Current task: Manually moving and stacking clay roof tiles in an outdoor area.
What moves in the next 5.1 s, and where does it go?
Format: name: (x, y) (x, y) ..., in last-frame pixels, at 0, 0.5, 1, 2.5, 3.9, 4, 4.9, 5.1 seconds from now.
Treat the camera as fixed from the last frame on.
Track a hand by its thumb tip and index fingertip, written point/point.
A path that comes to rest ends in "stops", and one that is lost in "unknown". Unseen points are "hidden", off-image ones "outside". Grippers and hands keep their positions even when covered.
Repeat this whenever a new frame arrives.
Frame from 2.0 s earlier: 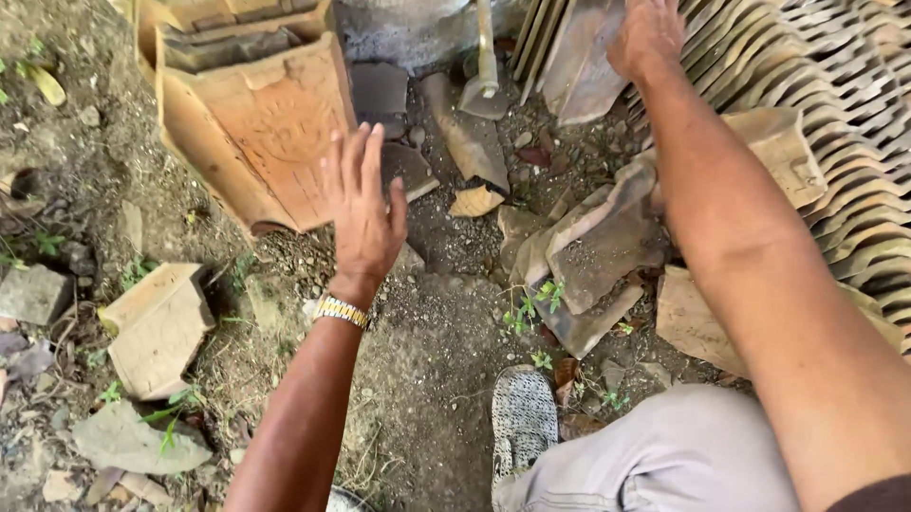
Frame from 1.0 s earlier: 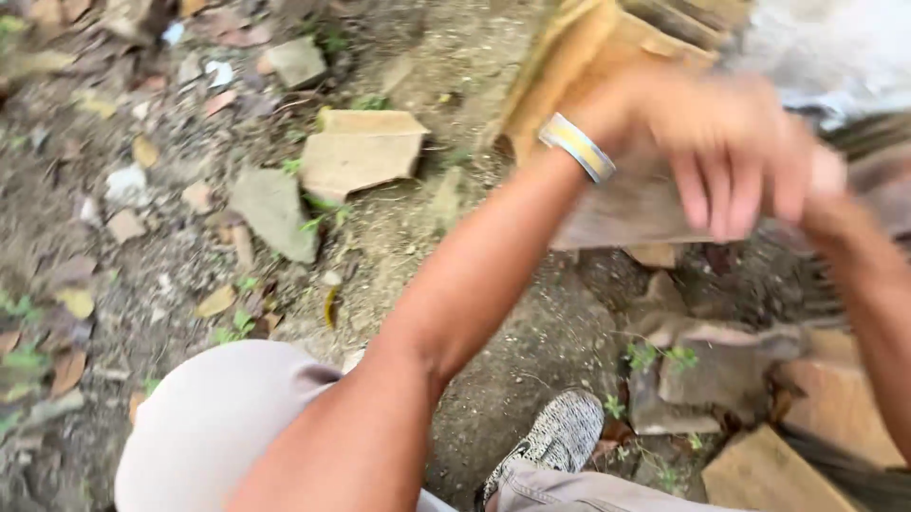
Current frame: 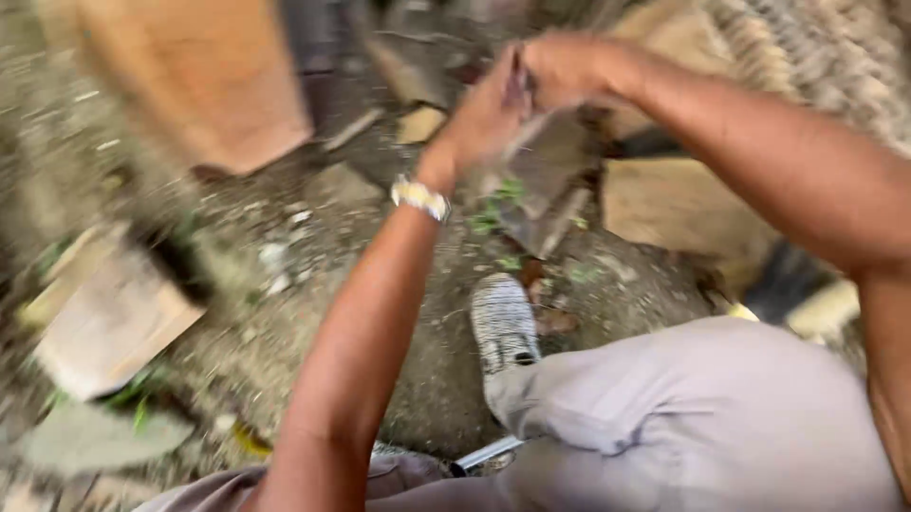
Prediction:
curved brown broken roof tile: (552, 159) (573, 188) (513, 163) (202, 254) (78, 317) stops
weathered orange-brown roof tile: (548, 220) (548, 220) (548, 220) (548, 220) (496, 116) (484, 77) (405, 136) (416, 134)
left hand: (523, 104)/(517, 49) (490, 182)/(483, 148) (484, 141)/(478, 122) (125, 204)/(123, 193) (456, 132)/(438, 74) (442, 109)/(428, 46) (381, 165)/(378, 162) (371, 186)/(370, 170)
right hand: (528, 105)/(526, 95) (570, 170)/(549, 160) (501, 125)/(496, 103) (187, 225)/(191, 208) (517, 100)/(516, 86) (521, 80)/(527, 58) (482, 174)/(480, 147) (509, 125)/(517, 100)

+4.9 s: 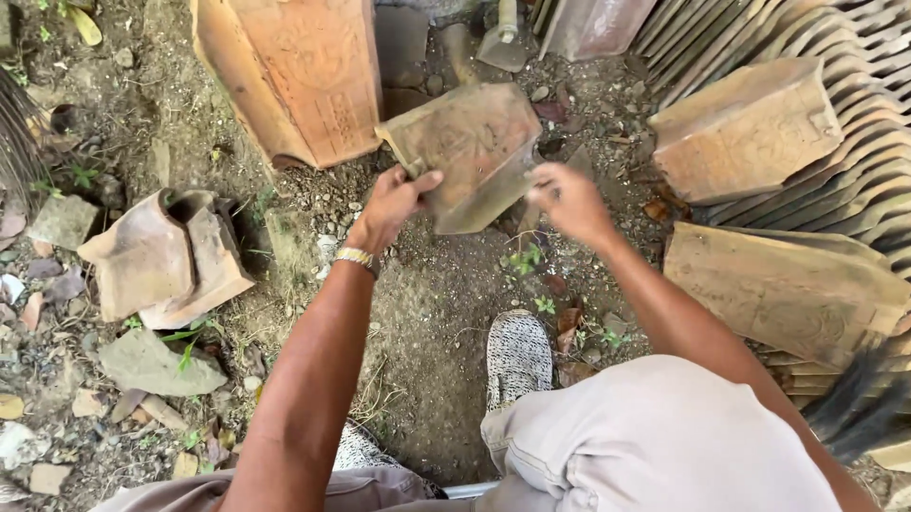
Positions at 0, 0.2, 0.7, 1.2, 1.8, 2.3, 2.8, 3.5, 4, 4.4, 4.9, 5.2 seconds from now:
weathered orange-brown roof tile: (463, 154) (473, 153) (433, 123) (394, 171) (307, 112) (332, 102) (310, 100) (310, 100) (310, 100) (310, 100) (310, 100) hidden
pinkish clay roof tile: (595, 26) (595, 26) (595, 26) (595, 26) (595, 26) (595, 26) (595, 26) (595, 26) (595, 26) (504, 54) (421, 79) (236, 160)
left hand: (437, 176)/(434, 174) (425, 193)/(426, 179) (405, 98)/(384, 93) (397, 124)/(373, 98) (215, 87)/(199, 85) (276, 104)/(188, 62) (378, 85)/(322, 45) (573, 134)/(603, 123) (544, 122)/(544, 94) (306, 107)/(311, 85) (181, 108)/(195, 59) (136, 141)/(127, 111)
right hand: (529, 199)/(531, 175) (561, 159)/(573, 138) (464, 86)/(447, 8) (414, 124)/(405, 87) (323, 87)/(322, 65) (316, 42)/(335, 32) (499, 28)/(512, 17) (762, 91)/(753, 82) unknown

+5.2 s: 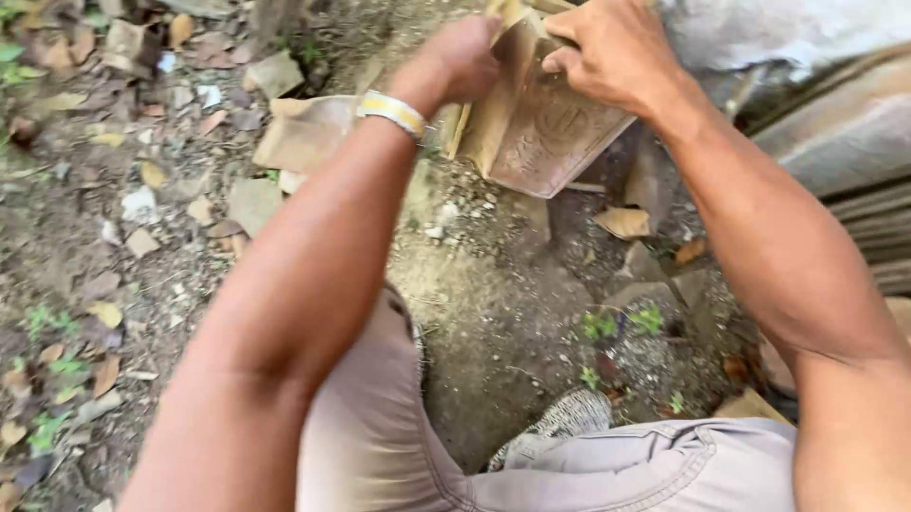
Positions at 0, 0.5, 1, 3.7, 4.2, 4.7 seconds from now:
pinkish clay roof tile: (548, 121) (566, 122) (648, 111) stops
light gray roof tile: (843, 135) (843, 135) (874, 158) hidden hidden (795, 68)
left hand: (490, 60)/(496, 36) (514, 98)/(511, 37) (705, 167)/(764, 112) (654, 51)/outside (666, 64)/outside (720, 67)/outside
right hand: (547, 64)/(560, 55) (598, 32)/(594, 6) (896, 140)/outside unknown

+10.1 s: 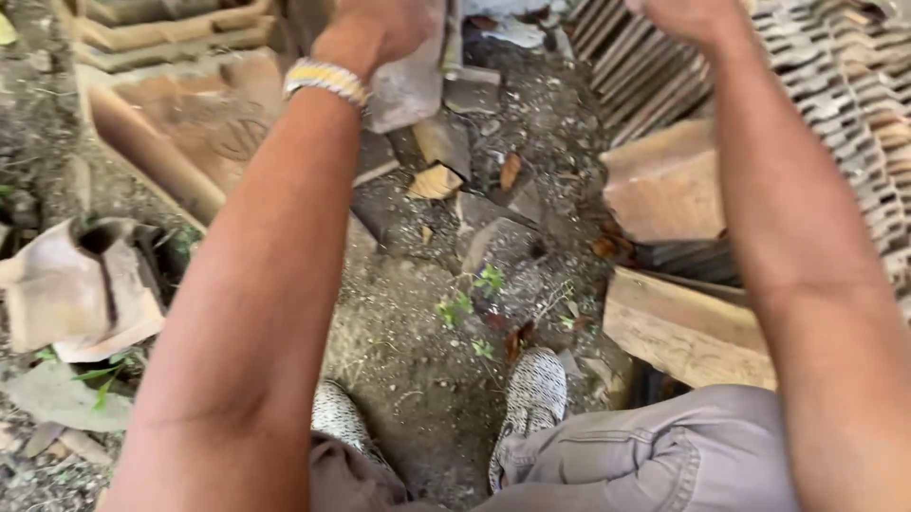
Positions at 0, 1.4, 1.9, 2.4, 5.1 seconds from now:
gray-beige roof tile: (406, 78) (366, 52) hidden hidden hidden
orange roof tile with dark stain: (665, 182) (561, 48) (423, 94) (388, 73) (399, 112)
left hand: (440, 21)/(426, 19) (560, 103)/(539, 77) (431, 12)/(408, 4) unknown
right hand: (657, 19)/(662, 28) outside/(604, 13) (486, 6)/(502, 28) outside (572, 72)/(576, 72)

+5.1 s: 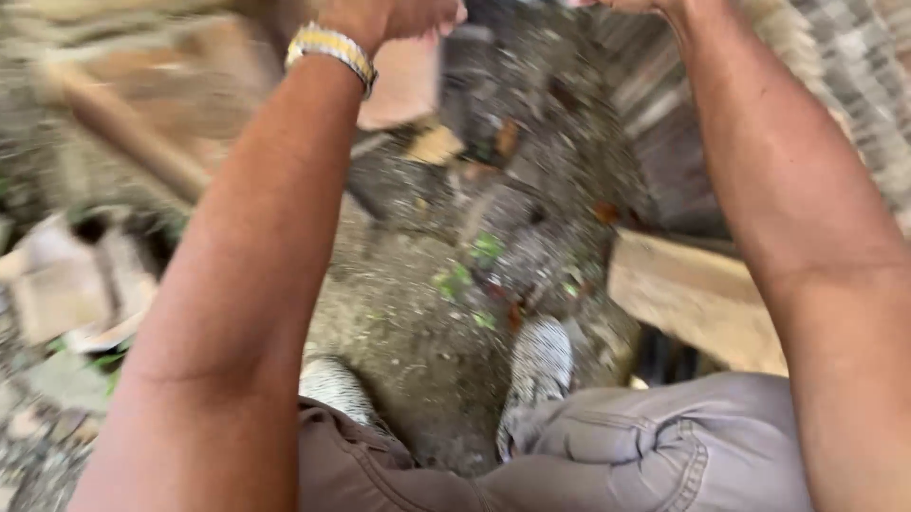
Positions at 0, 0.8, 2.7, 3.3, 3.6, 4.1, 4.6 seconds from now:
tan embossed roof tile: (695, 299) (731, 286) (367, 86) (357, 87) stops
light orange embossed roof tile: hidden hidden (715, 321) (715, 321) (715, 321) (711, 280) (517, 105)
left hand: (482, 16)/(474, 29) (660, 191)/(675, 148) (283, 13)/outside (537, 125)/(547, 70) (702, 299)/(739, 260) (654, 222)/(685, 156) (446, 59)/(439, 38)
right hand: (581, 19)/(586, 18) (714, 227)/(719, 216) (310, 6)/outside (569, 66)/(567, 50) (736, 285)/(732, 265) (742, 242)/(748, 242) (579, 24)/outside

